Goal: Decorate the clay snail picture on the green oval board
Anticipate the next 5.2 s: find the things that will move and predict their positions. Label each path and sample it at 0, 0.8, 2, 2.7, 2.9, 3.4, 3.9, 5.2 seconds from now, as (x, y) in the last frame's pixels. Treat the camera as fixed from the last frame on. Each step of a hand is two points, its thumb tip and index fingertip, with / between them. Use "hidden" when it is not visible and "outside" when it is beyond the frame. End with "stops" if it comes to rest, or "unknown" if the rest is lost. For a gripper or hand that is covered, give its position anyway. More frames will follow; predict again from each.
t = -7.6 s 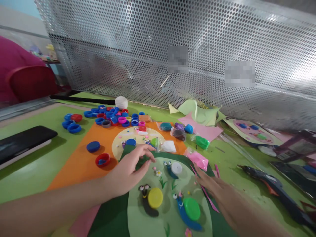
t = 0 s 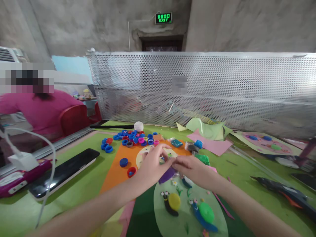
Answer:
bag of purple clay: (168, 173) (192, 171) (199, 182) (196, 184) (198, 184) (196, 187) (199, 179) (209, 166)
left hand: (173, 158)/(171, 151) (198, 156)/(193, 166) (181, 171)/(175, 176) (184, 183)/(168, 143) (187, 183)/(167, 141) (183, 190)/(169, 147) (177, 163)/(166, 142) (181, 169)/(178, 154)
right hand: (173, 165)/(176, 174) (198, 165)/(208, 173) (188, 191)/(189, 173) (190, 191)/(188, 175) (190, 191)/(190, 176) (191, 194)/(188, 177) (193, 183)/(194, 172) (205, 168)/(206, 158)

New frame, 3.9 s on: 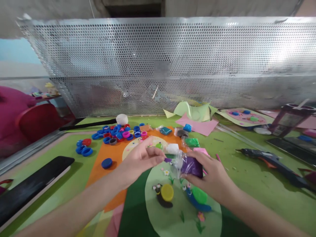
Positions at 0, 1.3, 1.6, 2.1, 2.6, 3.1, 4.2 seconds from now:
bag of purple clay: (190, 167) (198, 149) (201, 149) (203, 153) (204, 152) (192, 185) (201, 162)
small piece of purple clay: (168, 160) (168, 164) (163, 166) hidden hidden hidden hidden
left hand: (165, 156)/(152, 133) (170, 161)/(166, 143) (171, 170)/(167, 149) (169, 163)/(165, 150) (168, 158)/(171, 164) (179, 176)/(172, 188) (169, 166)/(176, 155)
right hand: (184, 172)/(184, 160) (195, 151)/(195, 141) (194, 152)/(195, 143) (197, 146)/(195, 150) (201, 144)/(196, 150) (189, 171)/(183, 181) (194, 149)/(191, 156)

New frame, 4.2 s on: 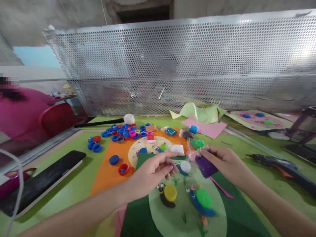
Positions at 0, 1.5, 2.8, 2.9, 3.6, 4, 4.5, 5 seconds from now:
bag of purple clay: (205, 165) (214, 158) (213, 160) (211, 158) hidden hidden hidden hidden
left hand: (173, 165)/(180, 156) (167, 164)/(171, 162) (168, 166)/(171, 155) (169, 166)/(172, 153) (167, 160)/(170, 161) (167, 165)/(166, 166) (165, 170)/(160, 170) (161, 167)/(166, 165)
right hand: (199, 151)/(196, 158) (205, 149)/(204, 146) (204, 152)/(202, 145) (203, 152)/(199, 144) (197, 157)/(192, 157) (198, 155)/(194, 158) (201, 153)/(196, 157) (199, 155)/(193, 159)

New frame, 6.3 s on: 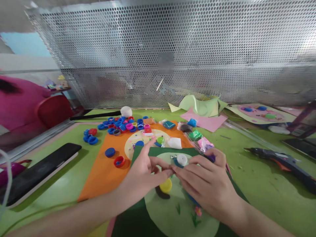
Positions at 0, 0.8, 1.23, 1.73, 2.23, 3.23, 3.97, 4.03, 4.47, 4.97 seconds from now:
left hand: (172, 169)/(153, 140) (155, 149)/(160, 144) (157, 154)/(161, 151) (153, 151)/(152, 161) (155, 153)/(155, 160) (155, 162)/(162, 162) (152, 164)/(165, 159) (150, 165)/(166, 158) (141, 171)/(168, 155) (139, 168)/(162, 151)
right hand: (181, 170)/(174, 170) (196, 154)/(195, 157) (200, 145)/(197, 146) (196, 153)/(200, 162) (195, 155)/(196, 163) (197, 154)/(194, 159) (198, 154)/(193, 156) stops

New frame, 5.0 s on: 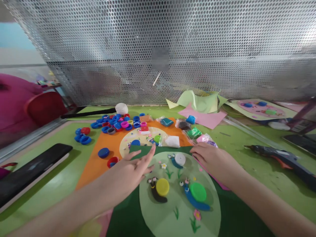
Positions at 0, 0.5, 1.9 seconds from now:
left hand: (134, 170)/(159, 152) (144, 167)/(162, 156) (149, 166)/(146, 170)
right hand: (197, 152)/(191, 155) (196, 151)/(195, 158) (193, 155)/(184, 155)

